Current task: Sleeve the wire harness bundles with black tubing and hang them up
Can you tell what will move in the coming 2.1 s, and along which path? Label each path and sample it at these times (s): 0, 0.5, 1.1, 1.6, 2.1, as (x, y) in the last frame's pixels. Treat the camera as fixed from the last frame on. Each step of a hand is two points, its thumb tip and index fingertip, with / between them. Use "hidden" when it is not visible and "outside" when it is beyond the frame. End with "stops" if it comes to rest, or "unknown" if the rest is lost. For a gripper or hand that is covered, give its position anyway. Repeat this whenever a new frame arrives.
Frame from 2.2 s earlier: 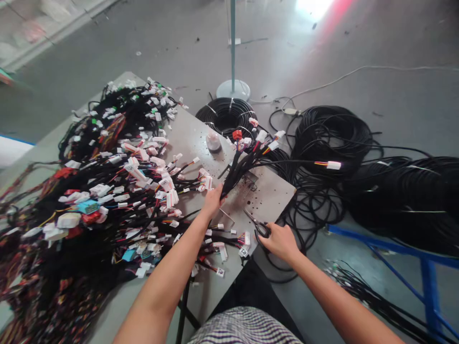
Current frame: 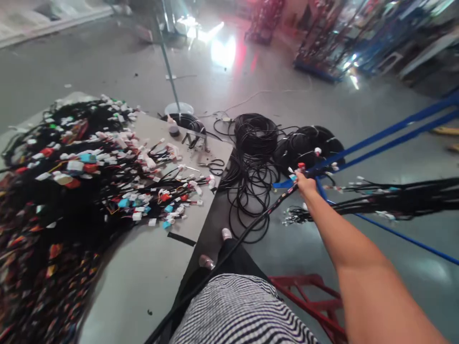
wire harness bundle: (280, 201) (339, 209) (436, 224) outside outside

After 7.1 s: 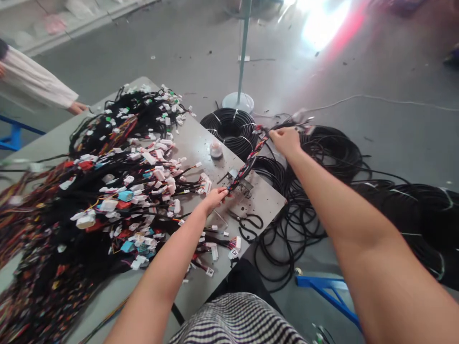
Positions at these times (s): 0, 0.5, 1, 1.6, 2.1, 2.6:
wire harness bundle: (250, 162) (235, 181) (236, 179) (235, 181) (235, 184) (233, 189)
thin metal rod tool: (220, 218) (221, 211) (241, 215) (235, 198) (235, 198) (231, 196)
left hand: (231, 192)/(231, 193) (229, 191)/(231, 192) (229, 189)/(230, 196) (228, 190)/(231, 194) (226, 184)/(230, 198) (218, 182)/(232, 198)

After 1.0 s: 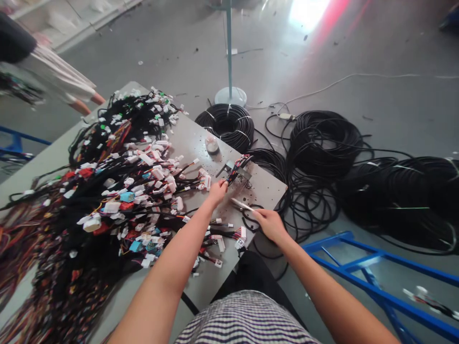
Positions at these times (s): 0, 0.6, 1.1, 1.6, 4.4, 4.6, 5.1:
wire harness bundle: (235, 172) (235, 174) (235, 177) (233, 183) (222, 214) (222, 214) (236, 179)
thin metal rod tool: (242, 204) (234, 189) (234, 189) (230, 187) (230, 192) (232, 194) (229, 202)
left hand: (228, 182)/(229, 188) (227, 182)/(231, 186) (224, 177)/(230, 190) (216, 175)/(232, 189) (74, 340)/(78, 337) (177, 242)/(182, 240) (232, 168)/(237, 181)
right hand: (250, 210)/(247, 214) (246, 193)/(242, 201) (242, 188)/(239, 186) (241, 169)/(240, 170) (243, 195)/(248, 200) (243, 205)/(253, 212) (243, 193)/(246, 200)

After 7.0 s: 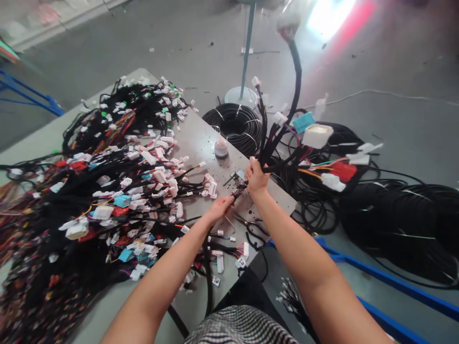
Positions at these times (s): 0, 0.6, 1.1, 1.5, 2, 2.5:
black scissors: (252, 230) (252, 230) (252, 230) (257, 233) (251, 221) (256, 217)
wire harness bundle: (247, 182) (246, 180) (247, 179) (242, 180) (230, 186) (235, 185)
left hand: (237, 193)/(236, 204) (236, 188)/(237, 201) (238, 186)/(234, 202) (234, 184)/(237, 201) (228, 188)/(232, 203) (232, 192)/(234, 206)
right hand: (252, 154)/(256, 168) (257, 156)/(254, 167) (257, 194)/(263, 189) (259, 239)/(263, 231) (243, 213)/(244, 226) (242, 217)/(254, 226)

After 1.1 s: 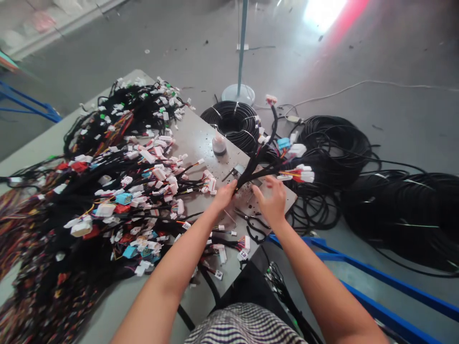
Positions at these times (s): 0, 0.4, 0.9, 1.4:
black scissors: (255, 226) (257, 226) (250, 214) (254, 210)
wire harness bundle: (246, 175) (240, 176) (229, 182) (234, 182)
left hand: (236, 181)/(233, 196) (232, 179)/(236, 196) (225, 183)/(231, 198) (230, 187)/(232, 201)
right hand: (254, 188)/(260, 183) (259, 232)/(263, 224) (241, 206)/(244, 220) (240, 210)/(253, 219)

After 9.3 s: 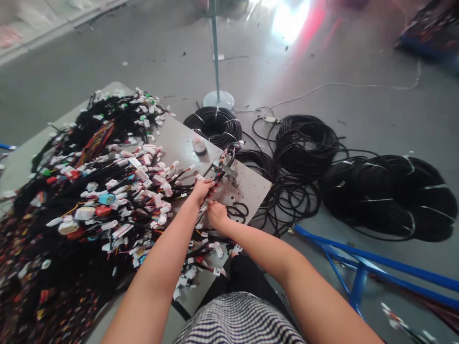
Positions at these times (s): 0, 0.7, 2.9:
thin metal rod tool: (211, 202) (237, 200) (220, 188)
loose black tubing: (288, 199) (288, 199) (275, 164)
left hand: (219, 181)/(216, 182) (217, 182)/(216, 183) (211, 175)/(214, 186)
right hand: (212, 208)/(211, 206) (247, 208)/(242, 212) (289, 146)/(293, 140)

